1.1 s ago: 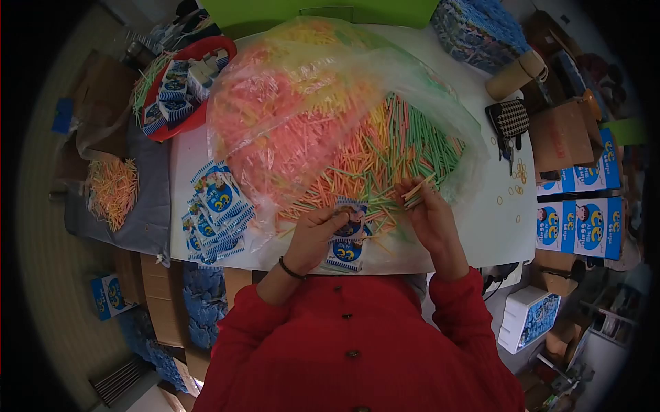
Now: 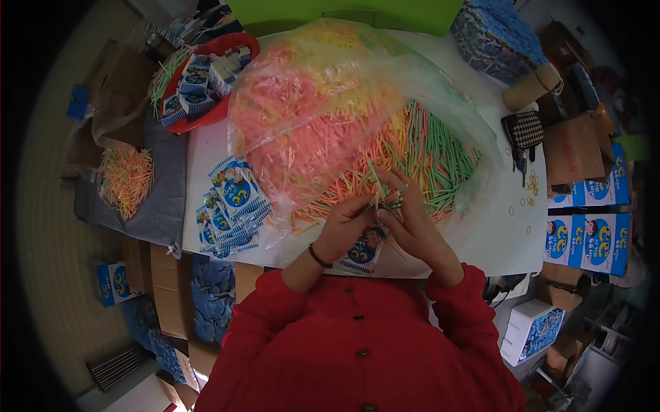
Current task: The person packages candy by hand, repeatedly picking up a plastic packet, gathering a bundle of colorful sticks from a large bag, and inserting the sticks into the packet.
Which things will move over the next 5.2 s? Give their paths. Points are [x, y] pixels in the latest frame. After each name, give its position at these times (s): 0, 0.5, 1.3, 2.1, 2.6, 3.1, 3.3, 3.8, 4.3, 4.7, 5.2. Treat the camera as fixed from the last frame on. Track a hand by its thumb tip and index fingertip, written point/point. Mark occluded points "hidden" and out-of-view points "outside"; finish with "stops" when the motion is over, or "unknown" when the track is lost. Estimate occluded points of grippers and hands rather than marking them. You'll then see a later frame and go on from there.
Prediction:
blue and white candy packet: [372, 209] [360, 182] [359, 224] [351, 234] [353, 244] [360, 238] [368, 235] [357, 240] [240, 184] stops
left hand: [372, 212]/[383, 195] [347, 187]/[356, 168] [362, 231]/[372, 215] [353, 241]/[360, 224] [359, 247]/[371, 228] [358, 248]/[368, 224] [356, 246]/[366, 222] [354, 249]/[363, 227] [244, 189]/[213, 169] [321, 265]/[326, 252] [328, 231]/[319, 222]
right hand: [380, 216]/[382, 175] [397, 208]/[408, 170] [406, 212]/[415, 196] [403, 205]/[399, 204] [383, 243]/[381, 235] [379, 239]/[370, 231] [382, 233]/[384, 220] [377, 248]/[369, 239] [430, 217]/[425, 200] [417, 247]/[415, 240] [420, 239]/[432, 220]

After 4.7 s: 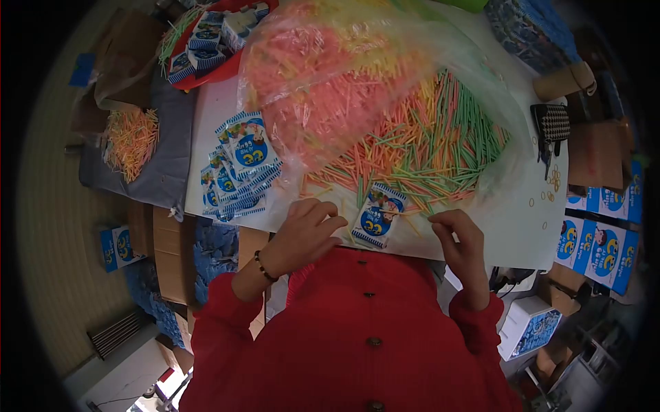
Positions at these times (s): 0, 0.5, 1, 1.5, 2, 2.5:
stack of blue and white candy packets: [241, 163] [241, 163] [241, 163] [241, 163] [247, 156] [258, 189]
left hand: [331, 236]/[339, 222] [344, 199]/[334, 188] [346, 247]/[346, 241] [346, 191]/[334, 158] [228, 169]/[219, 162] [249, 211]/[229, 195]
right hand: [437, 226]/[437, 219] [441, 218]/[456, 199] [417, 251]/[420, 242] [422, 229]/[421, 221] [263, 151]/[271, 138] [281, 194]/[270, 168]

